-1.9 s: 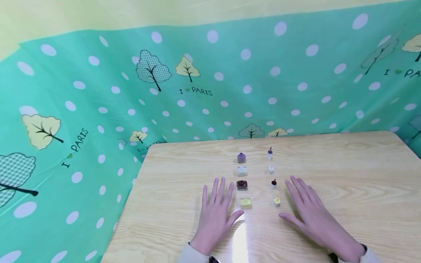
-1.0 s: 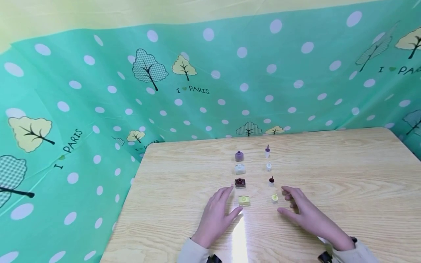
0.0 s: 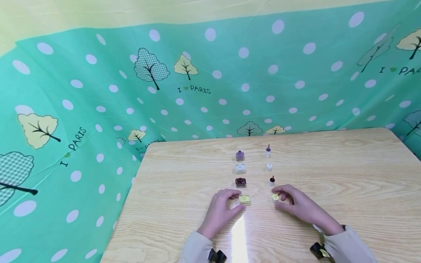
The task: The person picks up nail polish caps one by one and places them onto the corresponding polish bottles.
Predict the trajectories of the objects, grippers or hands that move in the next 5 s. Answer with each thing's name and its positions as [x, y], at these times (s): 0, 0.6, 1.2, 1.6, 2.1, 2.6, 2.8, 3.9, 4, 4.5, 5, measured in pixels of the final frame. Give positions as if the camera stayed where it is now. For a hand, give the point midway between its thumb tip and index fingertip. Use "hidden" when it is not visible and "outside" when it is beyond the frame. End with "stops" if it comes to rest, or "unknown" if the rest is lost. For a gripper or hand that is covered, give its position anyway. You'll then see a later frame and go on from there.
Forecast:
yellow nail polish bottle: [245, 200] [245, 200] [245, 199] [246, 196] [247, 191] [247, 189] [245, 189] [246, 189] [246, 190] [249, 191] [250, 194]
white cap with yellow brush: [276, 198] [275, 198] [275, 196] [276, 192] [275, 187] [270, 180] [271, 180] [267, 186] [267, 185] [265, 189] [264, 192]
left hand: [241, 201] [243, 203] [243, 202] [243, 200] [245, 195] [245, 191] [244, 191] [245, 192] [245, 192] [247, 195] [250, 197]
right hand: [272, 198] [272, 200] [272, 201] [273, 197] [273, 191] [269, 183] [270, 183] [267, 189] [267, 189] [265, 193] [261, 196]

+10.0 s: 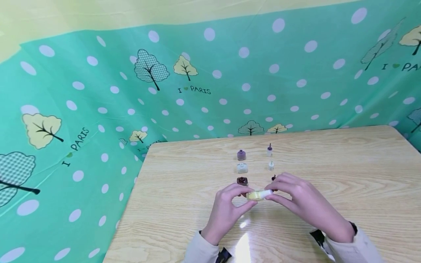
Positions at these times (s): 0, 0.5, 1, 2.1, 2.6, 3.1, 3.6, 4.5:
yellow nail polish bottle: [253, 196] [253, 196] [251, 198] [250, 204] [250, 206] [248, 207] stops
white cap with yellow brush: [266, 194] [265, 193] [261, 197] [257, 200] [254, 201] [248, 203] stops
left hand: [254, 200] [254, 199] [252, 201] [249, 206] [248, 209] [245, 210] [239, 210] [234, 196]
right hand: [265, 198] [264, 197] [258, 200] [267, 202] [273, 202] [277, 203] [280, 203] [283, 193]

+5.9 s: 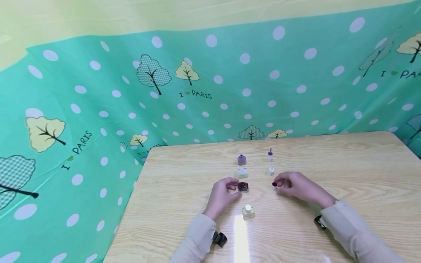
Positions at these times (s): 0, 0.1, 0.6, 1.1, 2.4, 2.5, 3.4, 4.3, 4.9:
dark red nail polish bottle: [243, 187] [243, 187] [244, 187] [239, 188] [239, 189] [240, 189] [244, 190] [248, 194] [248, 194]
white cap with dark red brush: [276, 186] [276, 186] [275, 185] [275, 186] [274, 187] [274, 185] [272, 186] [267, 191] [261, 191]
left hand: [239, 190] [239, 189] [240, 191] [236, 193] [236, 193] [236, 193] [241, 193] [245, 196] [247, 196]
right hand: [274, 189] [273, 189] [272, 189] [273, 190] [273, 190] [273, 190] [273, 190] [268, 195] [260, 195]

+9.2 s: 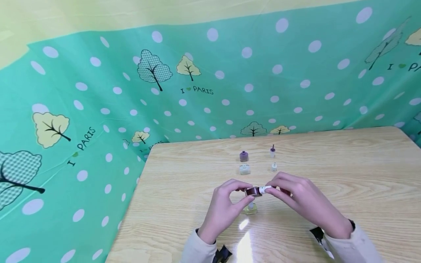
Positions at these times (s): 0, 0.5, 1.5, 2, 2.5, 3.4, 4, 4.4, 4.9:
white cap with dark red brush: [265, 189] [264, 188] [264, 188] [265, 189] [265, 188] [264, 190] [262, 191] [260, 189] [253, 183]

